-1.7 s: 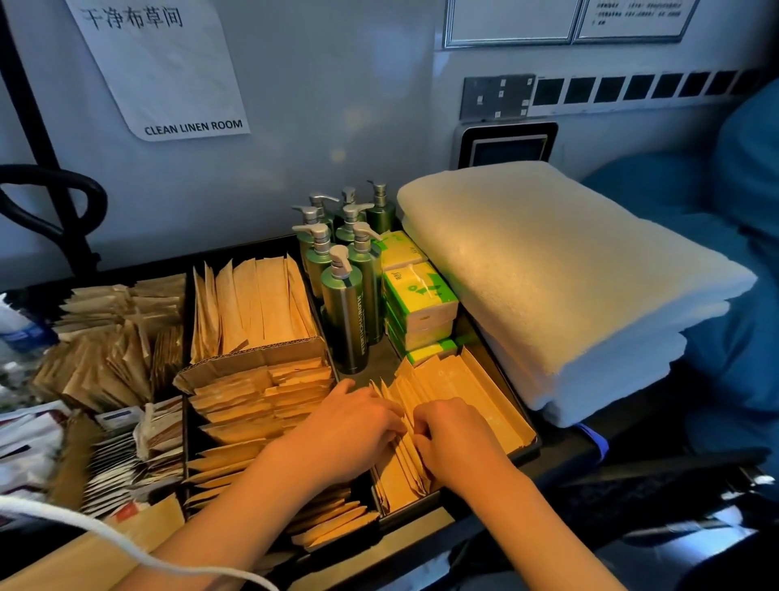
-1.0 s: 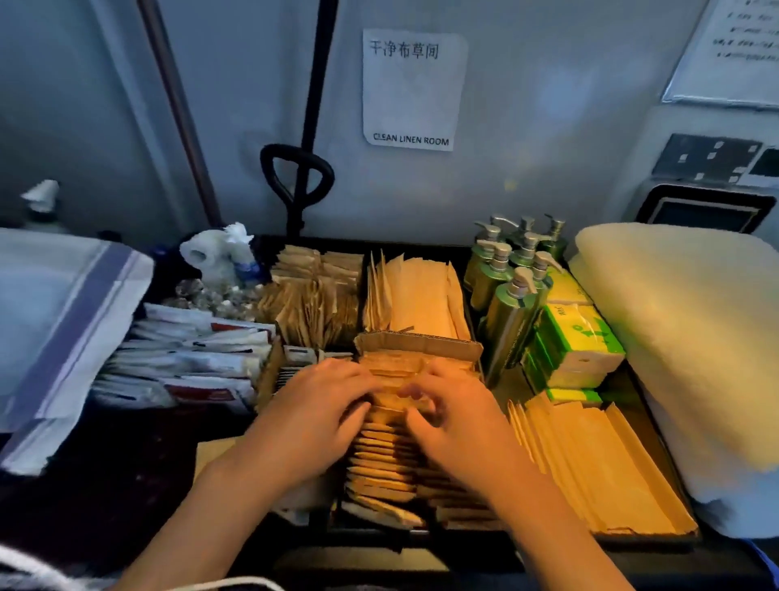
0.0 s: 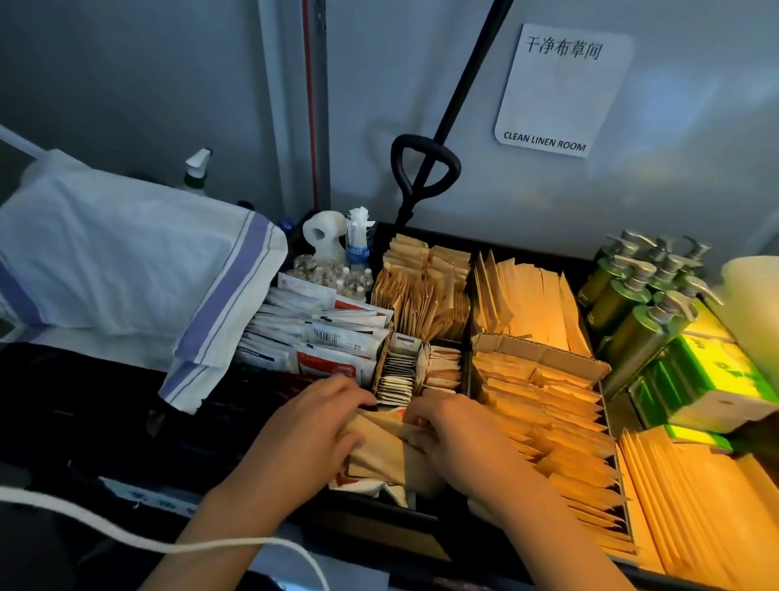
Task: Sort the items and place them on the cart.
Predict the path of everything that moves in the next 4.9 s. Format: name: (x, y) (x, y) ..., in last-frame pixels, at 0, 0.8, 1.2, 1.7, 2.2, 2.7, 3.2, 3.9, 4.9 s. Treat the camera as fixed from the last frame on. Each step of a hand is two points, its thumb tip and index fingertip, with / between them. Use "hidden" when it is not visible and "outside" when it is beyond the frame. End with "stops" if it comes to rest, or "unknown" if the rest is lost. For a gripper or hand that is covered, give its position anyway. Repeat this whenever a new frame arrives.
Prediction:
bunch of long brown paper packets: (387, 448) (369, 453) (408, 394) (587, 434) (641, 466) (590, 460) (581, 492) (585, 509) hidden
bunch of long brown paper packets: hidden hidden (391, 438) (391, 438) (391, 438) (391, 438) (391, 438) (391, 438) (390, 454)
left hand: (366, 440)/(380, 398) (359, 448)/(358, 436) (413, 388)/(417, 376) (658, 430)/(685, 403) (716, 485)/(755, 467) (681, 481)/(705, 468) (676, 491)/(710, 478) (684, 495)/(722, 474) (375, 446)/(384, 403)
right hand: (413, 431)/(401, 425) (393, 468)/(393, 449) (448, 407)/(448, 387) (699, 473)/(701, 456) (763, 508)/(770, 490) (701, 494)/(716, 474) (695, 492)/(694, 489) (702, 501)/(689, 484) (407, 465)/(394, 417)

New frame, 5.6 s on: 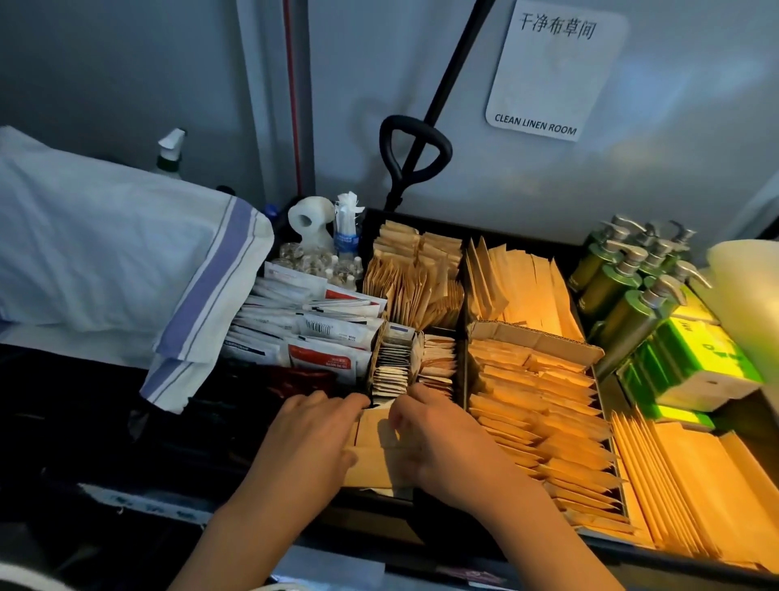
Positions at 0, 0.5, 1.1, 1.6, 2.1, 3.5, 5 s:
bunch of long brown paper packets: (375, 451) (376, 441) (594, 450) (664, 457) (612, 485) hidden hidden
small brown paper packets: hidden hidden (420, 440) (420, 440) (420, 440) (420, 440) (491, 377)
left hand: (363, 447)/(377, 393) (370, 432)/(385, 420) (658, 435)/(689, 431) (720, 482)/(746, 475) (677, 495)/(724, 490) (423, 419)/(439, 390) (447, 380)/(452, 362)
right hand: (400, 464)/(387, 423) (405, 443)/(399, 431) (686, 454)/(705, 460) (759, 486)/(761, 487) (713, 478)/(705, 482) (456, 427)/(448, 393) (537, 393)/(546, 376)

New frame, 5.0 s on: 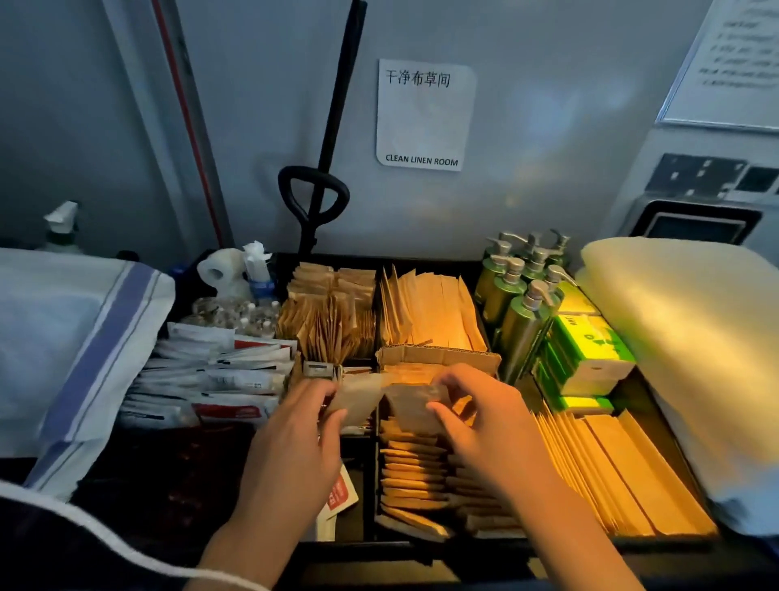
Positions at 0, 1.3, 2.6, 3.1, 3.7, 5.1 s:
small brown paper packets: (385, 401) (414, 395) hidden hidden hidden hidden
white and red sachet: (338, 495) (338, 495) (338, 495) (266, 482) (256, 447) (222, 414)
left hand: (343, 411)/(345, 393) (399, 405)/(417, 385) (367, 400)/(380, 389) (295, 466)/(299, 441) (281, 443)/(294, 424) (215, 412)/(220, 406)
right hand: (426, 409)/(429, 392) (434, 408)/(427, 391) (414, 408)/(405, 392) (317, 471)/(325, 448) (308, 451)/(314, 420) (258, 408)/(249, 409)

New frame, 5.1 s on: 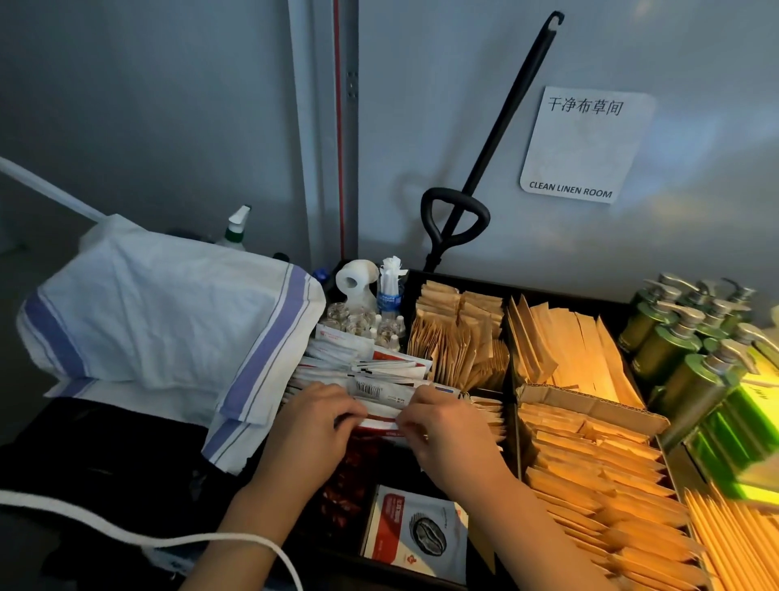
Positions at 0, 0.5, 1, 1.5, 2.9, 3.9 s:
white and red sachet: (416, 532) (416, 532) (418, 532) (441, 468) (379, 423) (372, 429)
left hand: (361, 420)/(369, 415) (387, 456)/(395, 444) (405, 497)/(414, 486) (411, 470)/(408, 410) (362, 411)/(372, 397) (348, 436)/(356, 423)
right hand: (402, 425)/(393, 424) (431, 519)/(425, 479) (432, 551)/(426, 498) (454, 480)/(455, 456) (400, 422)/(399, 419) (396, 432)/(395, 440)

